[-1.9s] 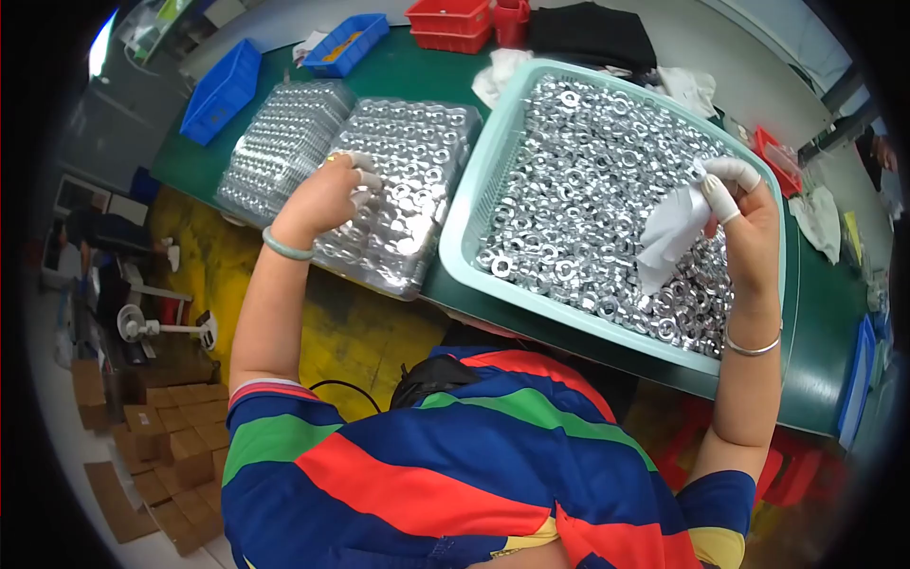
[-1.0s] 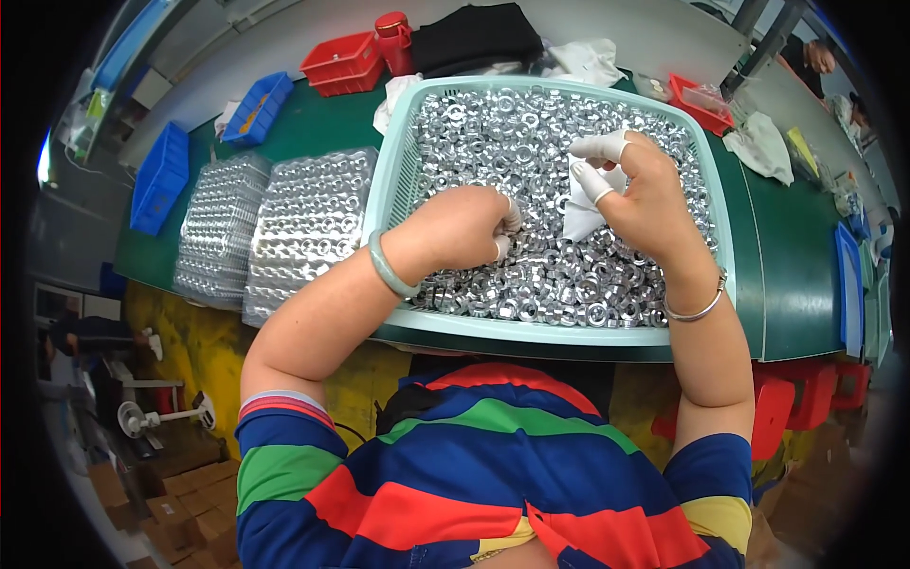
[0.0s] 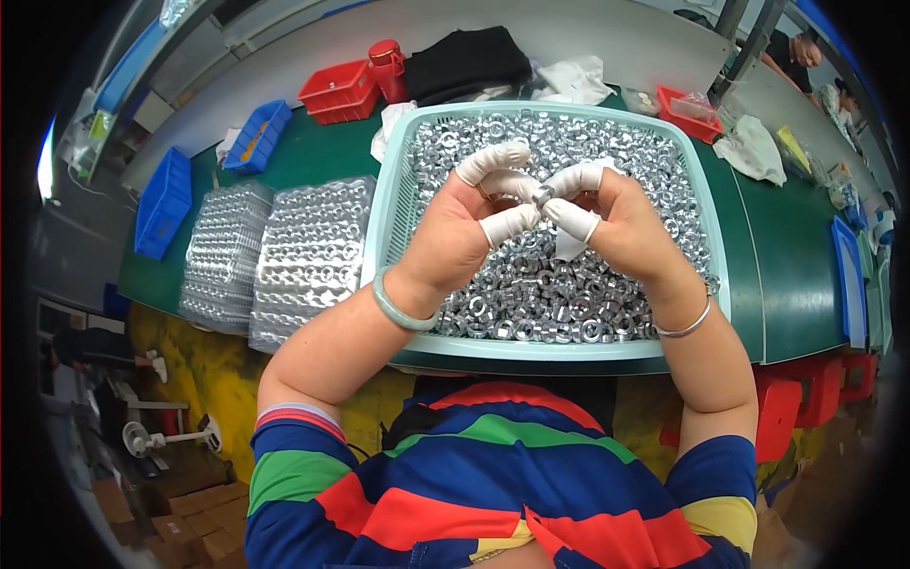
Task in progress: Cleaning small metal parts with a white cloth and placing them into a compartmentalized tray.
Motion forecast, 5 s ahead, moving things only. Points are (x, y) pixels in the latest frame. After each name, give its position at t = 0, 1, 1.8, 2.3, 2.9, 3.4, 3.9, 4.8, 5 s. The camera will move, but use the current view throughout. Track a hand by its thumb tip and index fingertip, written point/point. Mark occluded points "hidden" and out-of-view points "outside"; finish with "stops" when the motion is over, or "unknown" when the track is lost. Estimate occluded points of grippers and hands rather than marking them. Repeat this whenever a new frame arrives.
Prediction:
white cleaning cloth: (569, 245) (584, 191) (530, 240) (516, 227) (539, 209) (516, 255) (505, 288) (536, 233) (571, 176)
small shiny metal ring: (543, 196) (501, 170) (524, 199) hidden hidden (440, 274) hidden hidden hidden
left hand: (532, 215)/(529, 157) (481, 183)/(490, 147) (507, 205)/(522, 164) (529, 201)/(540, 167) (507, 205)/(520, 160) (426, 284)/(447, 227) (268, 310)/(277, 280) (287, 272)/(297, 252) (415, 266)/(425, 254)
right hand: (556, 207)/(550, 192) (542, 300)/(538, 285) (548, 215)/(541, 194) (545, 202)/(535, 193) (545, 209)/(531, 190) (532, 249)/(522, 235) (531, 278)/(517, 265) (558, 215)/(549, 200) (589, 174)/(587, 138)

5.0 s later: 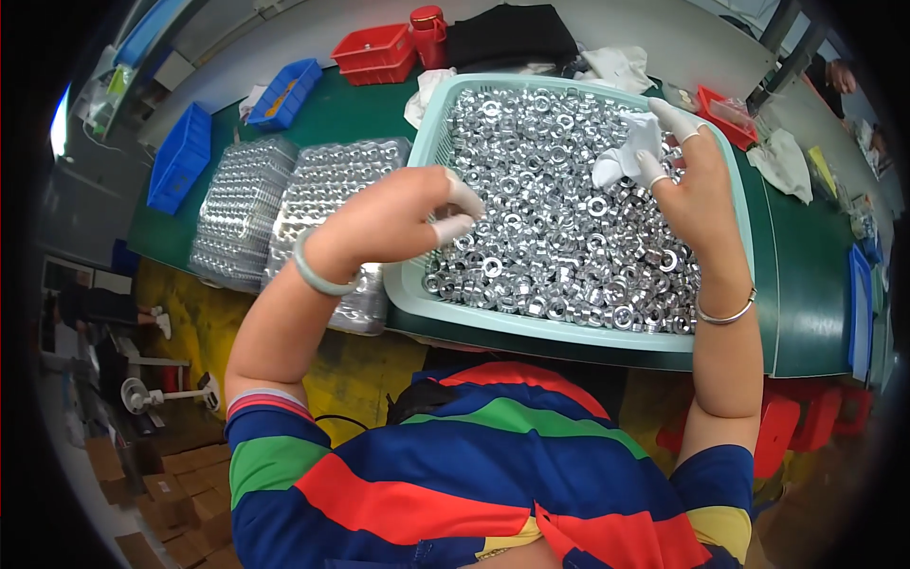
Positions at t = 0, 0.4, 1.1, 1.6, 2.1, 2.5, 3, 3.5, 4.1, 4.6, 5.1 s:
white cleaning cloth: (630, 149) (625, 150) (633, 140) (625, 133) (600, 158) (602, 167) (587, 216) (567, 242) (618, 180) (623, 169) (616, 165)
small shiny metal ring: hidden hidden (589, 157) (588, 167) (527, 166) (477, 168) (419, 173) hidden hidden hidden hidden
left hand: (460, 222)/(471, 210) (521, 248)/(527, 241) (589, 155)/(609, 144) (588, 167)/(609, 152) (592, 153)/(606, 142) (597, 165)/(605, 152) (405, 172)/(420, 155) (277, 250)/(281, 242) (352, 200)/(356, 183) (528, 230)/(524, 229) (547, 129)/(562, 134)
right hand: (648, 150)/(650, 114) (641, 162)/(638, 130) (639, 187)/(639, 163) (635, 176)/(636, 161) (610, 181)/(605, 159) (622, 187)/(620, 171) (636, 176)/(634, 163) (611, 208)/(600, 192) (673, 141)/(677, 117) (651, 149)/(652, 112) (646, 180)/(644, 168)

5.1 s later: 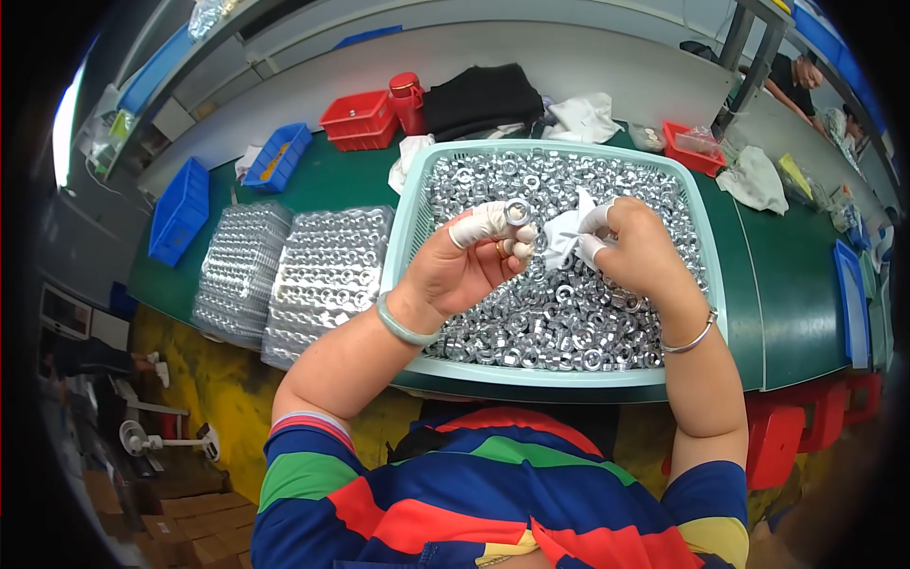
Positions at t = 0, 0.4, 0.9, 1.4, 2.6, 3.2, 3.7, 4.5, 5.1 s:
white cleaning cloth: (567, 230) (535, 226) (577, 213) (548, 232) (535, 265) (552, 230) (574, 216) (578, 236) (569, 215)
small shiny metal ring: (516, 213) (522, 225) (529, 239) (535, 258) hidden hidden hidden hidden hidden
small shiny metal ring: hidden hidden hidden hidden hidden hidden hidden (551, 237) (526, 233)
left hand: (496, 215)/(510, 217) (519, 230)/(541, 234) (515, 231)/(525, 254) (524, 243)/(534, 264) (272, 323)/(273, 316) (388, 295)/(399, 282) (487, 301)/(489, 293) (521, 236)/(534, 220) (512, 226)/(526, 238)
right hand: (594, 240)/(593, 230) (563, 251)/(554, 236) (581, 225)/(581, 209) (555, 231)/(560, 228) (546, 293)/(535, 271) (554, 264)/(543, 246) (569, 255)/(558, 239) (560, 254)/(556, 224) (580, 230)/(574, 201)

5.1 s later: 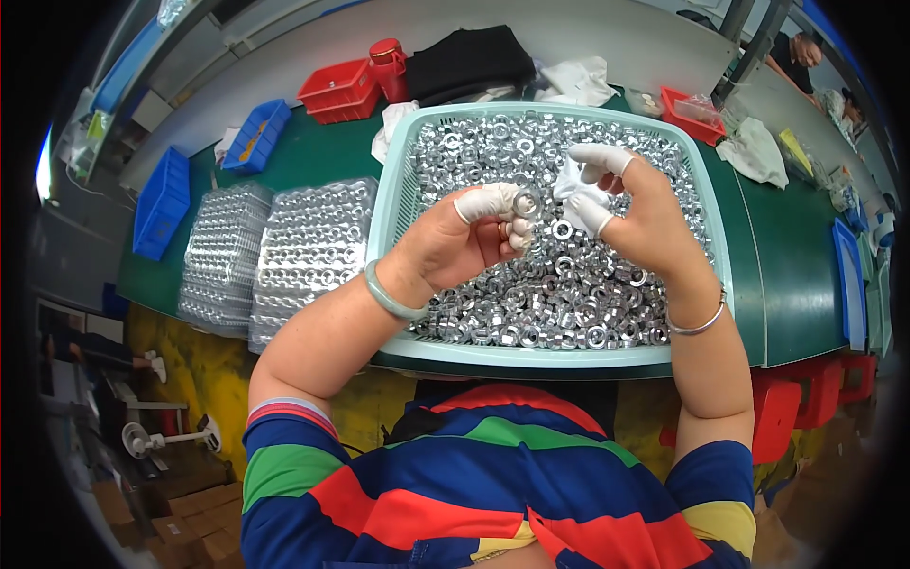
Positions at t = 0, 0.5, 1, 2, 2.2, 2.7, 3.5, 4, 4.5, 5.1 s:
white cleaning cloth: (573, 182) (532, 218) (553, 203) (523, 235) (546, 231) (534, 284) (531, 246) (548, 231) (548, 241) (548, 263)
small shiny metal ring: (525, 203) hidden hidden hidden (466, 230) hidden hidden hidden hidden hidden
small shiny metal ring: hidden hidden hidden hidden hidden hidden hidden hidden (501, 226) (517, 186)
left hand: (508, 196)/(525, 210) (522, 184)/(553, 192) (525, 177)/(543, 199) (506, 199)/(533, 217) (445, 218)/(469, 233) (242, 317)/(242, 311) (369, 288)/(379, 272) (463, 246)/(460, 243) (493, 241)/(492, 230) (489, 185)/(514, 193)
right hand: (586, 200)/(579, 166) (549, 229)/(561, 211) (566, 206)/(564, 171) (537, 240)/(550, 227) (557, 234)/(571, 232) (537, 277)/(556, 277) (548, 249)/(561, 241) (568, 233)/(581, 224) (569, 244)/(582, 236) (571, 266)/(585, 253)

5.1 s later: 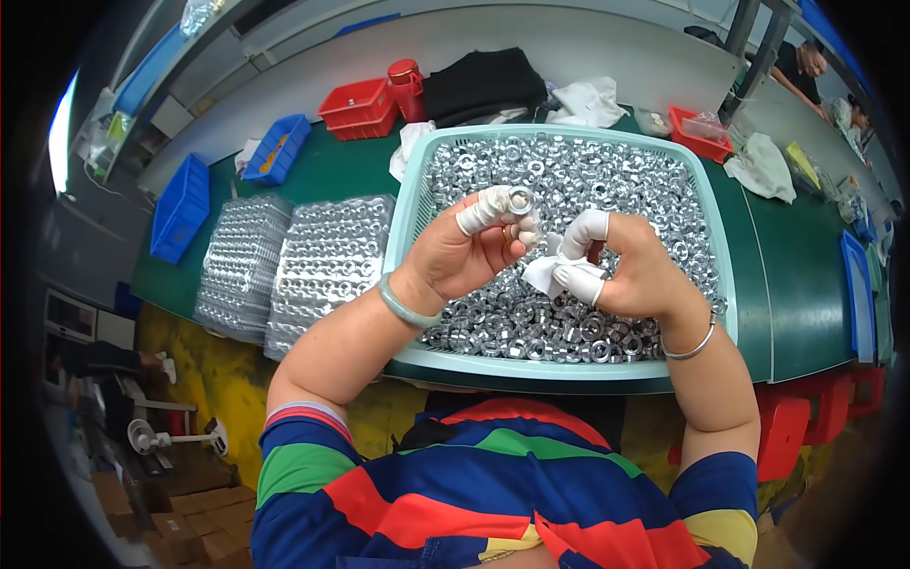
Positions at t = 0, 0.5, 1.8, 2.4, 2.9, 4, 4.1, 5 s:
white cleaning cloth: (547, 272) (544, 257) (552, 254) (557, 234) (544, 247) (543, 292) (543, 285) (556, 253)
small shiny metal ring: (519, 201) (504, 172) hidden (539, 232) hidden hidden hidden hidden
left hand: (494, 200)/(517, 207) (481, 176)/(503, 174) (529, 224)/(551, 231) (528, 216)/(550, 235) (522, 213)/(542, 233) (283, 323)/(282, 318) (282, 323)/(283, 316) (456, 292)/(450, 288)
right hand: (568, 275)/(581, 262) (563, 263)/(576, 250) (554, 255)/(559, 242) (551, 228)/(563, 227) (545, 248)/(555, 241) (552, 274)/(562, 273) (550, 266)/(558, 262) (559, 245)/(566, 244)

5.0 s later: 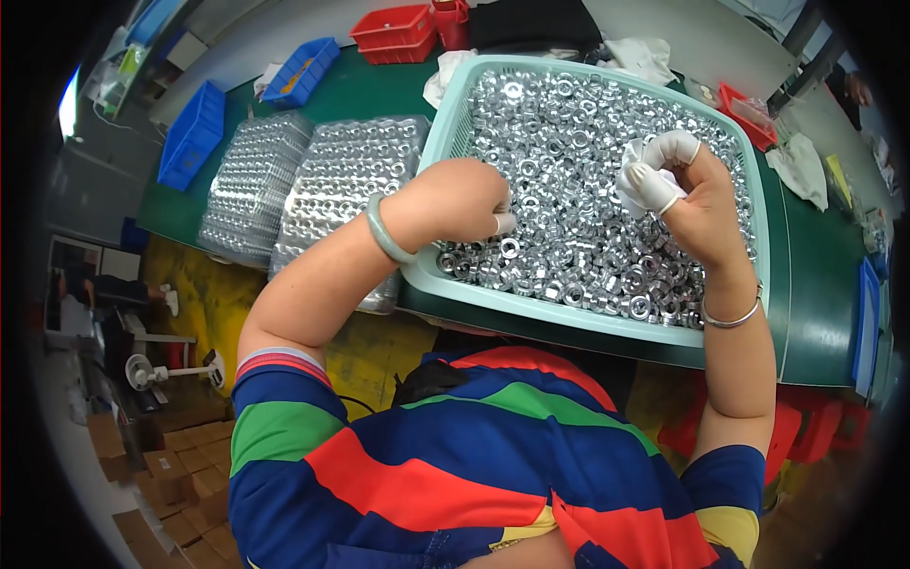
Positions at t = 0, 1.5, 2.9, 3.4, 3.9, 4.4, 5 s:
white cleaning cloth: (634, 182) (649, 157) (622, 210) (606, 226) (587, 259) (576, 252) (596, 230)
small shiny metal ring: hidden (556, 84) (451, 191) (396, 206) (355, 219) hidden hidden
left hand: (503, 218)/(495, 213) (526, 78)/(556, 84) (438, 216)/(435, 193) (586, 243)/(595, 216) (350, 241)/(347, 226) (297, 261)/(301, 253) (435, 230)/(446, 217)
right hand: (638, 174)/(645, 174) (654, 152)/(664, 157) (635, 194)/(645, 191) (607, 204)/(612, 197) (598, 233)/(613, 231) (590, 224)/(603, 224) (608, 208)/(618, 209)

